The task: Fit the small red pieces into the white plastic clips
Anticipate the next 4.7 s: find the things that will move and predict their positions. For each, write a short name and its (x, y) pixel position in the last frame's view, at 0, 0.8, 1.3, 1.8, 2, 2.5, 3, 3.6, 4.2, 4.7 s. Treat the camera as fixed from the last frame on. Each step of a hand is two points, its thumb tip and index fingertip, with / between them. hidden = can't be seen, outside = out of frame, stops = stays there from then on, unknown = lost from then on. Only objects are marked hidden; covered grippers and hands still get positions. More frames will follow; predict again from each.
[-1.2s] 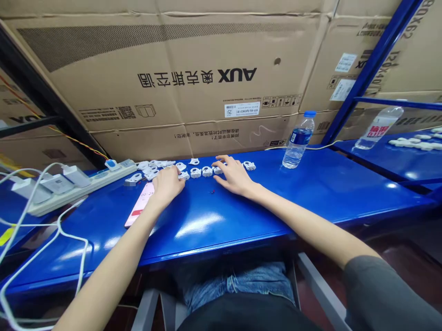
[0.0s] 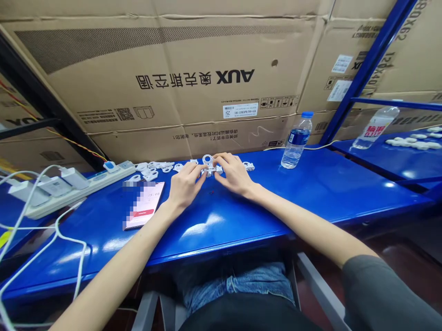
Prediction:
white plastic clip: (209, 163) (210, 162) (208, 164) (207, 166) (207, 166) (206, 166) (205, 166) (207, 164) (200, 162) (182, 175)
small red piece: (213, 192) (210, 192) (204, 170) (205, 170) (205, 170) (204, 170) (204, 169) hidden hidden hidden
left hand: (206, 171)/(207, 168) (208, 192)/(209, 194) (202, 168)/(202, 169) (203, 169)/(205, 169) (202, 169)/(203, 170) (202, 169)/(203, 169) (202, 167)/(201, 170) (202, 169)/(203, 165) (197, 169)/(197, 166) (177, 175)/(178, 177)

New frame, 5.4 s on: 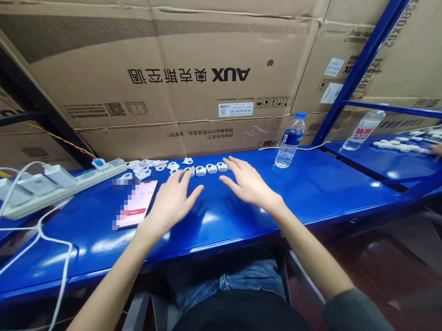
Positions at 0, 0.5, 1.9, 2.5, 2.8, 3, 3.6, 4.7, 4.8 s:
left hand: (201, 185)/(194, 167) (211, 197)/(200, 182) (155, 177)/(168, 162) (167, 199)/(178, 183) (176, 195)/(182, 188) (174, 174)/(183, 151) (213, 216)/(205, 192) (212, 188)/(217, 184) (212, 188)/(216, 184)
right hand: (222, 177)/(224, 159) (222, 193)/(230, 177) (278, 164)/(256, 159) (254, 183)/(241, 172) (253, 185)/(242, 170) (247, 161)/(237, 151) (218, 207)/(221, 189) (245, 173)/(242, 161) (244, 170)/(242, 156)

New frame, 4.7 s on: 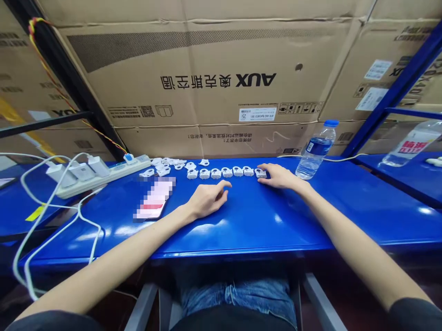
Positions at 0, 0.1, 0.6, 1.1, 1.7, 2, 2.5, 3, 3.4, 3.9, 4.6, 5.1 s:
white plastic clip: (249, 171) (249, 171) (249, 171) (249, 171) (249, 171) (249, 171) (249, 171) (249, 171) (249, 171) (240, 170) (228, 182) (228, 181)
white plastic clip: (260, 172) (263, 169) (228, 177) (227, 180) (251, 160) (258, 168) (260, 171) stops
small red piece: hidden hidden hidden (222, 183) (221, 186) (224, 192) (227, 196) stops
left hand: (226, 192)/(230, 188) (225, 191)/(229, 188) (222, 188)/(223, 183) (221, 186)/(221, 185) (220, 186)/(220, 187) (221, 193)/(222, 194) (222, 195)/(224, 197) (221, 196)/(224, 197) (221, 196)/(225, 197) (220, 187)/(223, 186) stops
right hand: (260, 180)/(258, 167) (260, 176)/(259, 162) (228, 188)/(224, 167) (229, 190)/(224, 170) (248, 169)/(250, 152) (256, 175)/(255, 162) (260, 175)/(258, 165) (254, 177)/(255, 161) (246, 178)/(246, 163) (239, 180)/(238, 159) (228, 194)/(223, 174) (229, 193)/(223, 173)

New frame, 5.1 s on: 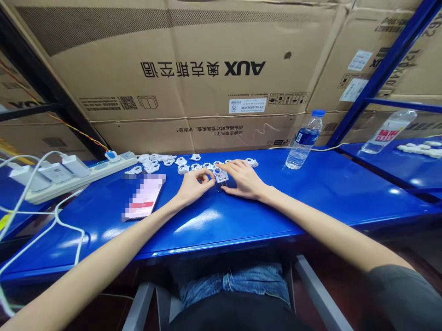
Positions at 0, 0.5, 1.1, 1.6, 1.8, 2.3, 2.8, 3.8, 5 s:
white plastic clip: (230, 165) (230, 165) (230, 165) (227, 164) (222, 168) (219, 173) (218, 172) (231, 162) (231, 165)
white plastic clip: (220, 174) (238, 159) (240, 165) hidden hidden hidden hidden hidden hidden
left hand: (215, 180)/(214, 181) (214, 187)/(214, 188) (212, 191)/(215, 192) (210, 180)/(212, 178) (213, 178)/(213, 173) (213, 178)/(213, 179) (213, 177)/(213, 179) (214, 188)/(215, 189) (212, 186)/(215, 186)
right hand: (222, 186)/(215, 167) (237, 168)/(236, 152) (236, 170)/(234, 161) (232, 171)/(230, 168) (229, 175)/(225, 173) (225, 181)/(221, 178) (225, 178)/(222, 176) (236, 167)/(234, 164) (237, 167)/(234, 165)

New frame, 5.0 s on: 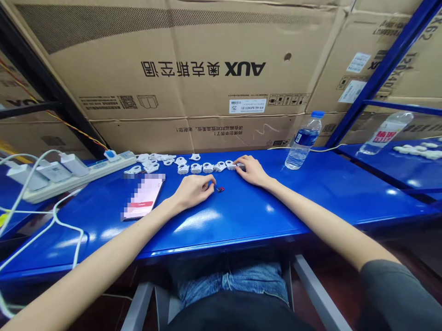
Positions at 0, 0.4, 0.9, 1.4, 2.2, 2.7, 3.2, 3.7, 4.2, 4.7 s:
left hand: (212, 185)/(215, 186) (208, 180)/(211, 181) (206, 178)/(209, 179) (210, 175)/(210, 172) (209, 174)/(209, 176) (210, 175)/(209, 177) (212, 186)/(212, 187) (210, 185)/(211, 187) (203, 177)/(203, 178) (205, 174)/(206, 172)
right hand: (237, 167)/(233, 165) (227, 170)/(224, 166) (221, 169)/(220, 168) (224, 173)/(220, 172) (222, 173)/(218, 172) (222, 171)/(220, 169) (224, 167)/(223, 167) (219, 169)/(216, 163) (211, 168)/(210, 166) (217, 173)/(214, 172)

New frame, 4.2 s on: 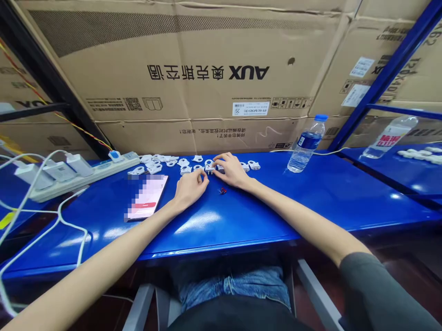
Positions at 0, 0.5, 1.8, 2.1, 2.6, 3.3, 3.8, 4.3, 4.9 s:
white plastic clip: (198, 168) (198, 168) (198, 168) (198, 168) (198, 168) (203, 165) (213, 169) stops
left hand: (205, 178)/(206, 179) (208, 176)/(209, 174) (216, 191)/(217, 193) (213, 188)/(215, 188) (211, 180)/(211, 181) (204, 171)/(201, 166) (210, 175)/(210, 174) stops

